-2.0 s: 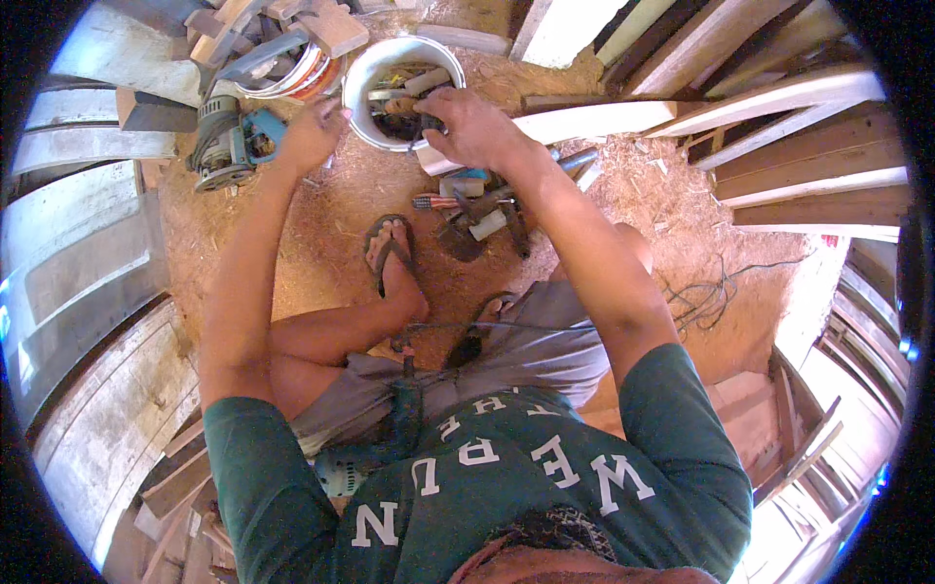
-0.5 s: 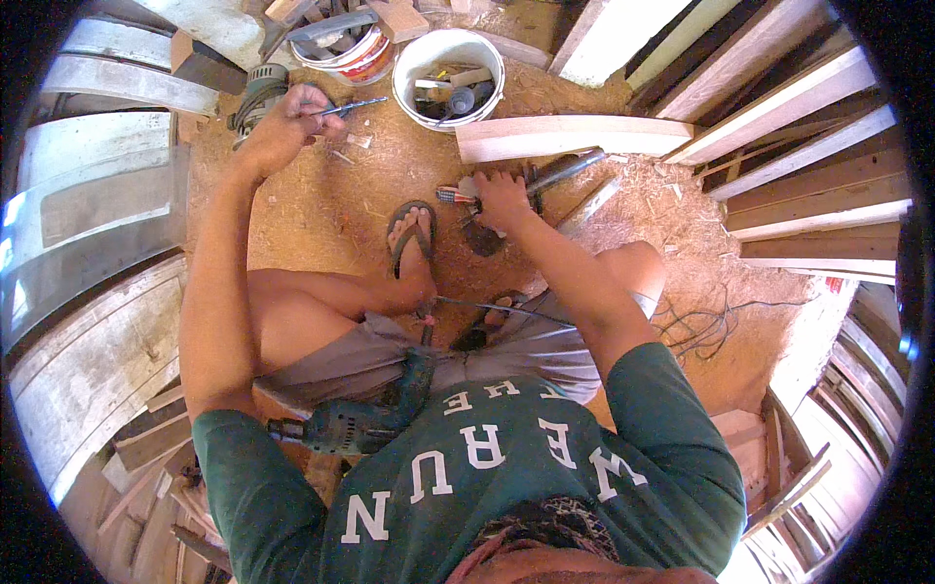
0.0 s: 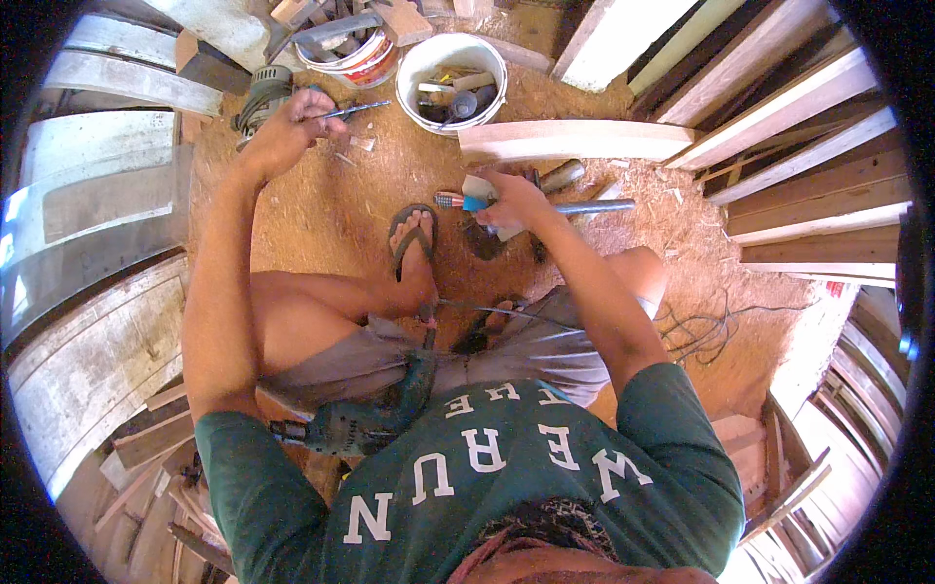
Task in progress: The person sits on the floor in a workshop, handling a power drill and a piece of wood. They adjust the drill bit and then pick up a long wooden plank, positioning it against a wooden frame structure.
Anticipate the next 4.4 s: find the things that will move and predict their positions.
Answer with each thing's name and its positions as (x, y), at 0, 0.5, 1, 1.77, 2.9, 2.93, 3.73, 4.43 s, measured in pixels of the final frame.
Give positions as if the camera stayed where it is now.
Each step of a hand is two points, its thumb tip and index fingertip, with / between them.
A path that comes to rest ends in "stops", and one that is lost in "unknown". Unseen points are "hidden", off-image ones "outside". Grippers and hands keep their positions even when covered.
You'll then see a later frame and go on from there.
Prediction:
metal drill bit: (352, 109) (343, 92) (342, 110) (341, 113) (349, 109) (350, 109) (310, 105) hidden
metal try square with blue handle: (562, 207) (543, 70) (390, 47) stops
red, white and blue packet: (450, 200) (450, 200) (450, 200) (483, 239) (491, 253) (492, 252) (451, 19) (411, 92)
left hand: (326, 124)/(327, 109) (324, 103)/(322, 95) (315, 109)/(313, 104) (311, 108)/(315, 105) (316, 104)/(318, 101) (316, 104)/(319, 101) (296, 115)/(287, 112) (283, 114)/(291, 104)
right hand: (481, 216)/(482, 181) (446, 73)/(463, 42) (474, 207)/(470, 197) (508, 234)/(497, 222) (513, 246)/(508, 240) (515, 247)/(510, 241) (440, 54)/(452, 50) (458, 115)/(473, 104)

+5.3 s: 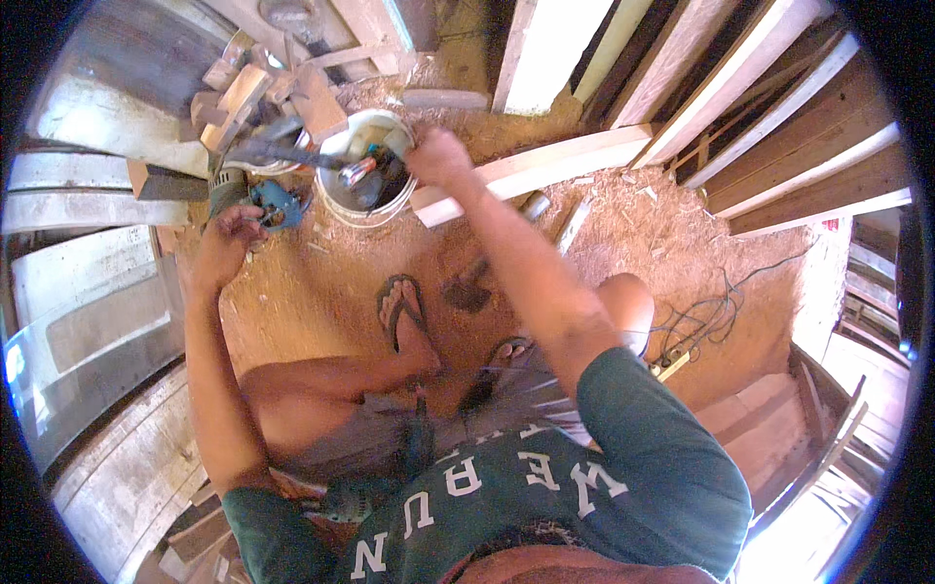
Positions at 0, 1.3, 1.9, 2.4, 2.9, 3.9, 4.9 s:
metal drill bit: (267, 218) (288, 214) (295, 204) (297, 199) (293, 201) (291, 170) (221, 369)
dark metal hand tools: (502, 250) (502, 250) (498, 266) (482, 282) (482, 286) (364, 131) (364, 131)
chisel with pale wooden handle: (571, 228) (571, 228) (571, 228) (571, 228) (571, 228) (571, 228) (547, 260)
left hand: (251, 228)/(257, 214) (258, 230)/(264, 219) (268, 219)/(273, 208) (270, 215)/(277, 203) (266, 218)/(273, 205) (264, 195)/(270, 182) (238, 400)/(236, 375)
right hand: (407, 158)/(422, 148) (501, 241)/(499, 220) (510, 277)/(520, 255) (507, 285)/(508, 273) (507, 298)/(510, 292) (408, 178)/(419, 162) (542, 217)/(557, 206)

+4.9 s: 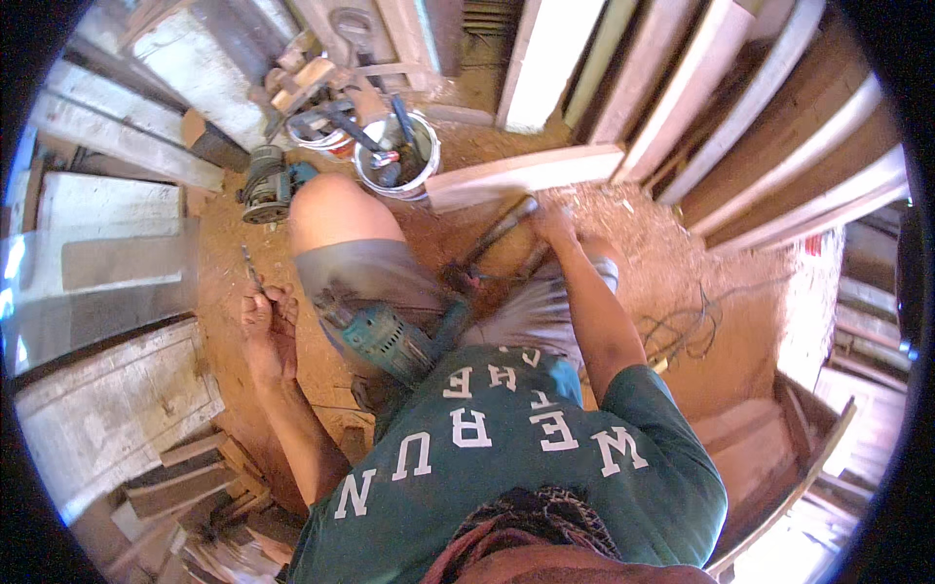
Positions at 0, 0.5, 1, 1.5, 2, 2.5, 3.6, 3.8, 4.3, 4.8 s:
blue power drill: (392, 343) (392, 343) (392, 343) (392, 343) (363, 302) (365, 297) (477, 230) (490, 223) (496, 210) (440, 249)
metal drill bit: (251, 270) (250, 306) (235, 281) (254, 261) (268, 213) (259, 204) (260, 88) (281, 90) (303, 83) (343, 77)
chisel with pale wooden handle: (535, 255) (516, 238) (456, 116) (424, 133) stops
left hand: (258, 297)/(261, 281) (262, 326)/(264, 311) (247, 305)/(247, 284) (262, 290)/(267, 268) (286, 228)/(288, 218) (273, 209)/(275, 201) (305, 105)/(308, 82) (313, 107)/(329, 82) (323, 100)/(360, 77) (440, 95)/(464, 97)
right hand: (533, 219)/(547, 214) (523, 223)/(527, 218) (454, 116)/(468, 109) (443, 170)/(452, 150) (454, 316)/(420, 278) (457, 307)/(418, 260) (550, 293)/(509, 227) (556, 292)/(511, 225) (547, 294)/(509, 225) (499, 282)/(492, 237)

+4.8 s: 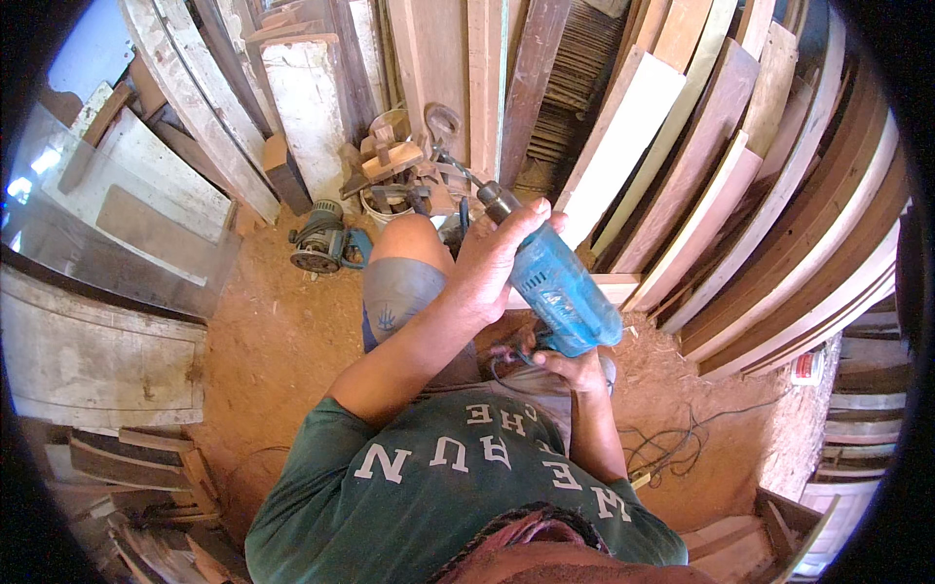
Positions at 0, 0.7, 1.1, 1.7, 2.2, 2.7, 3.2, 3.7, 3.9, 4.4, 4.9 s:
blue power drill: (560, 289) (530, 314) (528, 313) (531, 314) (515, 313) (517, 321) (518, 329) (526, 334) (538, 340) (559, 350) hidden
metal drill bit: (462, 171) (479, 199) (479, 198) (483, 192) (470, 197) (483, 207) (484, 215) (473, 211) (491, 228) hidden hidden
left hand: (537, 207)/(546, 213) (537, 248)/(532, 262) (536, 246)/(528, 260) (538, 250)/(533, 257) (526, 246)/(511, 259) (530, 265)/(516, 279) (529, 275)/(519, 285) (521, 269)/(512, 276) (525, 269)/(518, 273) (529, 241)/(519, 249) (759, 227)/(695, 246)
right hand: (534, 359)/(534, 324) (511, 358)/(515, 339) (509, 355)/(513, 340) (508, 356)/(518, 332) (513, 348)/(533, 314) (506, 359)/(530, 325) (514, 364)/(532, 338) (537, 366)/(543, 343) (537, 366)/(541, 347) (552, 394)/(562, 379) (738, 524)/(775, 476)

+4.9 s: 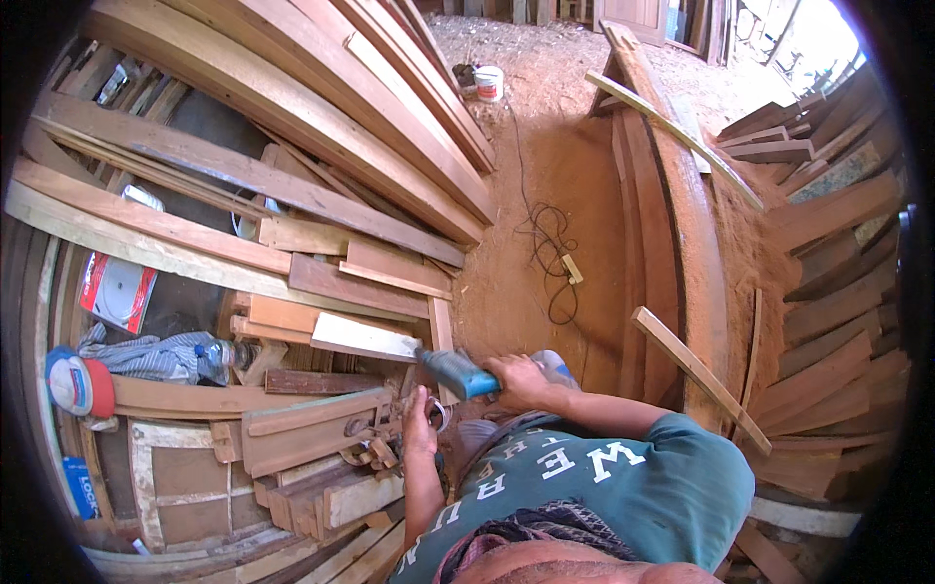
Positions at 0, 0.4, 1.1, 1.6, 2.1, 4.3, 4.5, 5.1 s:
blue power drill: (462, 375) (560, 284) (657, 176) (694, 200) (704, 206) hidden hidden hidden
long wooden door frame: hidden hidden hidden hidden hidden (380, 22) (379, 16) outside
left hand: (417, 389)/(422, 387) (443, 368)/(431, 360) (458, 270)/(452, 275) (464, 171)/(459, 175) (477, 104)/(472, 108) (361, 13)/(354, 26) (370, 11)/(362, 16) outside
right hand: (496, 390)/(489, 368) (561, 318)/(562, 311) (650, 203)/(652, 204) (674, 217)/(696, 212) (687, 206)/(708, 220) (591, 5)/(596, 6) (562, 2)/(564, 3) (509, 10)/(506, 10)

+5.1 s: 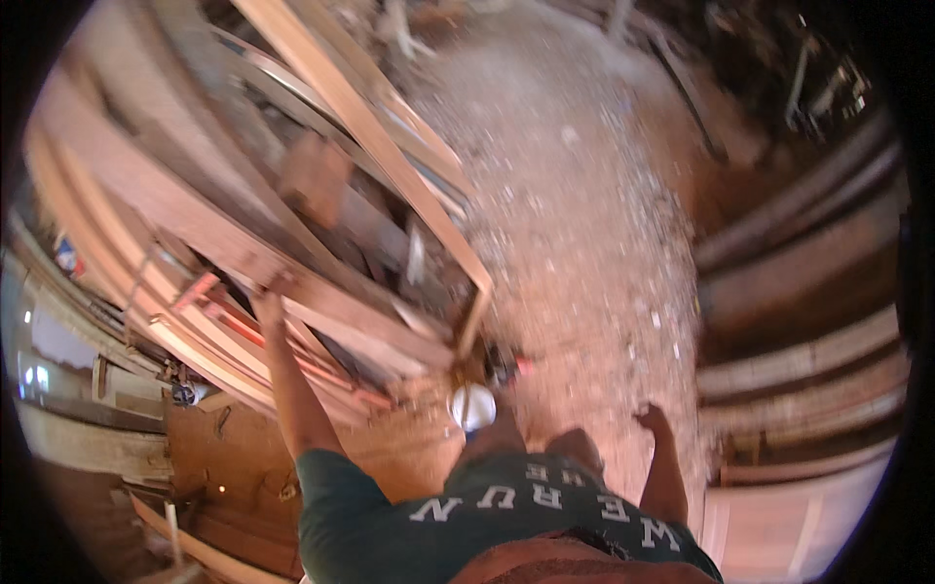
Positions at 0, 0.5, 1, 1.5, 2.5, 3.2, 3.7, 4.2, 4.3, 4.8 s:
long wooden door frame: (314, 219) (292, 212) (300, 235) (325, 233) (391, 202) (495, 198) (790, 475) (723, 549) (699, 554) outside
left hand: (264, 282)/(259, 273) (270, 284)/(263, 281) (243, 306)/(249, 304) (237, 316)/(246, 318) (284, 313)/(281, 320) outside unknown
right hand: (613, 415)/(626, 403) (535, 299)/(534, 285) (530, 239)/(524, 234) (378, 131)/(371, 125) (432, 77)/(415, 79) (464, 8)/(410, 6) (577, 20)/(429, 83) (475, 489)/(328, 489) (433, 502)/(346, 512) (391, 520)/(389, 531)

